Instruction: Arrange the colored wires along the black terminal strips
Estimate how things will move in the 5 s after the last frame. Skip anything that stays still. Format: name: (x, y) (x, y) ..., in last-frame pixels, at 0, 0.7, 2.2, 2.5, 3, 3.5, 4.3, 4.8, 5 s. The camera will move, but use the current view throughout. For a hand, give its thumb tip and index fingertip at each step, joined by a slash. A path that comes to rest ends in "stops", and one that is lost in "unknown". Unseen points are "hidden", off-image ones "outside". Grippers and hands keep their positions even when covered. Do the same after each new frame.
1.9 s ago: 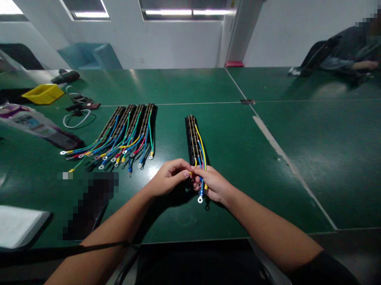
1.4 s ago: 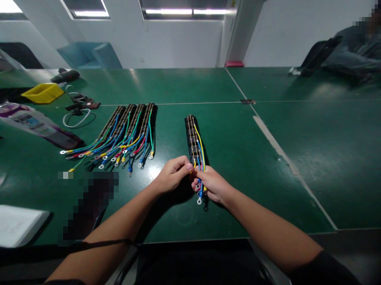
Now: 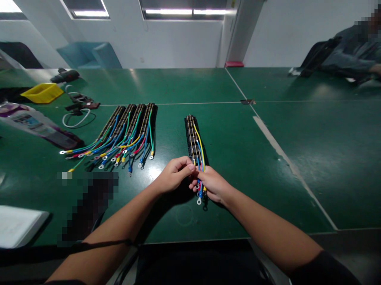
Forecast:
left hand: (195, 167)/(191, 173) (195, 167)/(191, 176) (191, 182)/(189, 186) (192, 183)/(187, 184) (191, 180)/(186, 184) (190, 179)/(186, 184) (191, 189)/(185, 180) (188, 178)/(186, 179) (188, 176)/(185, 179)

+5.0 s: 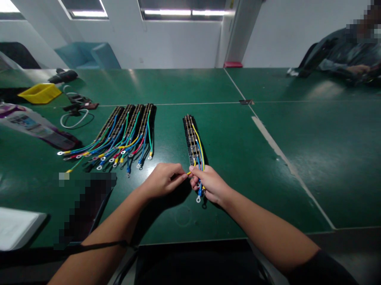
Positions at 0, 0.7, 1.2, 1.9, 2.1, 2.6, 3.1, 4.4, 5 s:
left hand: (186, 177)/(183, 179) (187, 176)/(183, 179) (187, 176)/(183, 179) (188, 176)/(183, 179) (188, 179)/(183, 180) (188, 176)/(182, 180) (188, 174)/(185, 185) stops

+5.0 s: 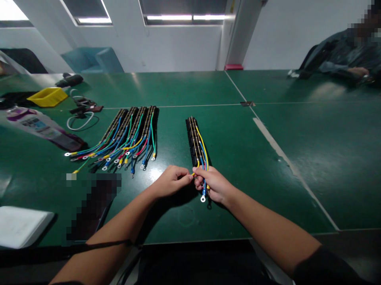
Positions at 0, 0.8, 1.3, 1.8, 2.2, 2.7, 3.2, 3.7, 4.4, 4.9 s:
left hand: (193, 177)/(186, 186) (193, 178)/(184, 186) (193, 177)/(186, 186) (193, 176)/(186, 186) (193, 176)/(187, 185) (193, 176)/(186, 185) (195, 176)/(188, 185) (193, 180)/(190, 176) (191, 178)/(188, 179) (191, 177)/(186, 179)

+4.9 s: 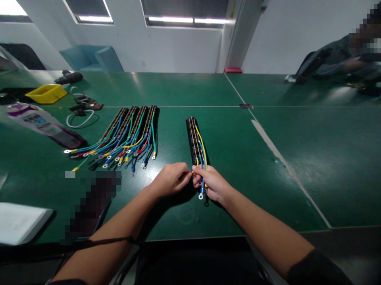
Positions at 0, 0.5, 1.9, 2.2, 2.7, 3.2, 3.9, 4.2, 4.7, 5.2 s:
right hand: (191, 167)/(195, 172) (192, 166)/(194, 170) (191, 168)/(196, 173) (191, 168)/(194, 172) (192, 169)/(194, 172) (191, 169)/(195, 173) (192, 169)/(194, 173) (192, 169)/(194, 172) (193, 168)/(193, 173) (199, 164)/(196, 169)

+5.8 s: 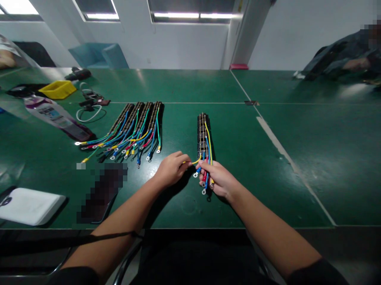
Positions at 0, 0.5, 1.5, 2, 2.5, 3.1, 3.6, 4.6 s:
left hand: (190, 163)/(190, 165) (190, 163)/(190, 165) (197, 170)/(193, 171) (196, 170)/(192, 173) stops

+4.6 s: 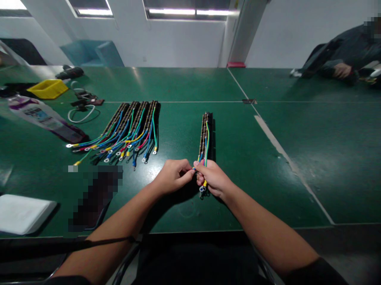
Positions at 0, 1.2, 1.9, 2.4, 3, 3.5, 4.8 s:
left hand: (194, 172)/(189, 175) (198, 174)/(195, 172) (196, 169)/(195, 170) (196, 168)/(194, 170) (196, 168)/(195, 170) (196, 167)/(196, 170) (196, 177)/(192, 178)

